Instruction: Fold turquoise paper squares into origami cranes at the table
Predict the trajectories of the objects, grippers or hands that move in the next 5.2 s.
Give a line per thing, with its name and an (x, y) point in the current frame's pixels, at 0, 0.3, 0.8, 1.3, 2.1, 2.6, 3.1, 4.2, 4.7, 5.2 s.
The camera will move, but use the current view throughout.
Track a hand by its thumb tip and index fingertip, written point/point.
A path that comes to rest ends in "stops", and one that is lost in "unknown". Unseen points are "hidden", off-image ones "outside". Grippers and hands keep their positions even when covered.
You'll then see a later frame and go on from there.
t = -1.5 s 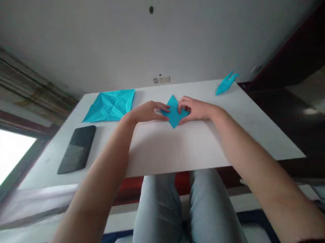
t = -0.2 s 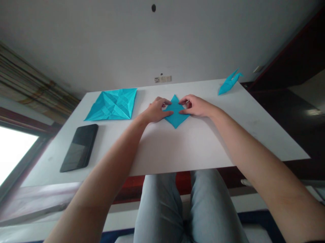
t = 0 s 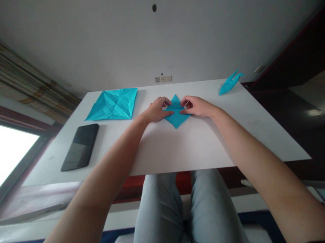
left hand: (172, 113)/(170, 106) (172, 111)/(170, 107) (168, 111)/(172, 113) (171, 114)/(171, 108) (173, 125)/(174, 110) (172, 119)/(173, 112) (173, 122)/(174, 111) (172, 107)/(170, 109) (168, 110)/(169, 109) (170, 110)/(171, 106)
right hand: (179, 114)/(181, 107) (178, 112)/(178, 102) (178, 111)/(180, 112) (178, 117)/(177, 107) (179, 113)/(178, 112) (181, 120)/(179, 113) (183, 121)/(182, 118) (181, 113)/(179, 105) (183, 113)/(183, 108) (182, 110)/(183, 107)

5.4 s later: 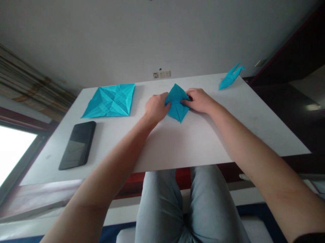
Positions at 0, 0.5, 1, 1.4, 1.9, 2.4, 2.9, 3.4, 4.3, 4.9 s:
partly folded turquoise paper: (177, 103) (176, 101) (175, 101) (173, 101) (173, 104) (171, 105) (172, 107) (171, 111) (174, 117) (175, 119)
left hand: (169, 104)/(168, 102) (170, 95)/(166, 92) (175, 106)/(175, 94) (175, 108)/(174, 95) (172, 103)/(172, 92) (163, 99)/(167, 94) (173, 115)/(171, 97) (174, 129)/(170, 96) (176, 104)/(170, 104) (178, 91)/(170, 97)
right hand: (181, 102)/(184, 103) (178, 108)/(181, 101) (176, 113)/(176, 94) (181, 103)/(178, 93) (179, 107)/(176, 100) (176, 108)/(172, 101) (176, 112)/(172, 103) (176, 114)/(171, 106) (174, 109)/(179, 103) (172, 108)/(179, 107)

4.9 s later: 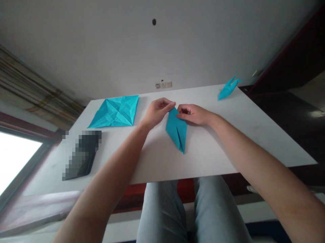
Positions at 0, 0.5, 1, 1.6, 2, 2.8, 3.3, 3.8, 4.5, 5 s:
partly folded turquoise paper: (177, 128) (177, 109) (177, 102) (175, 100) (176, 102) (171, 105) (178, 123) stops
left hand: (179, 103)/(172, 107) (174, 101)/(166, 101) (176, 102)/(170, 102) (173, 100)/(169, 101) (174, 99)/(171, 101) (173, 107)/(170, 100) (179, 124)/(177, 116) (175, 119)/(175, 114) (173, 119)/(176, 119) (177, 124)/(177, 120)
right hand: (174, 118)/(180, 117) (176, 108)/(178, 107) (178, 104)/(180, 95) (178, 106)/(177, 102) (178, 100)/(181, 100) (180, 111)/(176, 104) (180, 119)/(179, 116) (180, 119)/(179, 115) (180, 120)/(181, 119) (182, 122)/(180, 121)

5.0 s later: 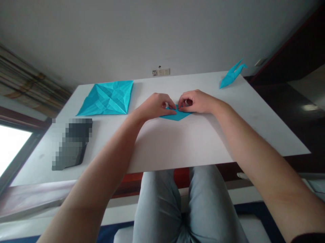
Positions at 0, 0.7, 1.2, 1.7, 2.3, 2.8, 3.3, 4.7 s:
partly folded turquoise paper: (177, 113) (176, 113) (178, 113) (178, 112) (178, 112) (175, 105) (177, 96) (175, 102)
left hand: (175, 114)/(175, 110) (175, 123)/(175, 112) (174, 113)/(175, 112) (174, 114)/(175, 109) (175, 114)/(172, 106) (177, 108)/(165, 109) (170, 97)/(171, 97) (171, 106)/(170, 97)
right hand: (180, 111)/(178, 110) (181, 113)/(179, 110) (179, 113)/(180, 111) (179, 114)/(180, 107) (176, 110)/(181, 107) (173, 105)/(178, 100) (179, 97)/(177, 96) (178, 105)/(174, 98)

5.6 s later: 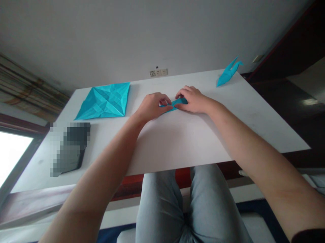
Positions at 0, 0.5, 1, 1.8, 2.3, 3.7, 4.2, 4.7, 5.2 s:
partly folded turquoise paper: (174, 104) (174, 110) (168, 84) (173, 84) (173, 86) (172, 82) (173, 84) (172, 82) (175, 83)
left hand: (171, 108)/(170, 106) (174, 114)/(170, 108) (170, 90)/(158, 92) (176, 89)/(165, 85) (175, 89)/(164, 89) (175, 88)/(169, 93) (174, 85)/(168, 91) (171, 78)/(166, 92) (170, 77)/(166, 86)
right hand: (175, 106)/(175, 100) (177, 112)/(177, 105) (177, 83)/(184, 62) (172, 88)/(178, 79) (171, 89)/(180, 89) (171, 93)/(175, 93) (170, 89)/(176, 72) (170, 89)/(175, 86) (171, 87)/(176, 87)

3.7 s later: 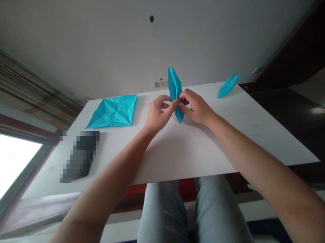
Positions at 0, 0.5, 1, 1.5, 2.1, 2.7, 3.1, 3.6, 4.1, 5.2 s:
partly folded turquoise paper: (176, 95) (177, 97) (176, 96) (179, 96) (177, 93) (180, 93) (178, 96) (178, 96) (176, 89) (177, 103)
left hand: (178, 100)/(173, 105) (178, 99)/(172, 104) (175, 93)/(170, 104) (174, 92)/(171, 99) (174, 100)/(168, 94) (173, 104)/(175, 100) (175, 102)/(170, 99) (174, 104)/(171, 99) (177, 95)/(171, 98) (177, 96)/(175, 100)
right hand: (175, 106)/(178, 105) (174, 102)/(179, 87) (174, 102)/(178, 99) (175, 101)/(179, 99) (175, 101)/(179, 98) (174, 101)/(178, 100) (172, 106)/(174, 106) (173, 108)/(178, 110) (173, 111)/(177, 108) (172, 102)/(183, 106)

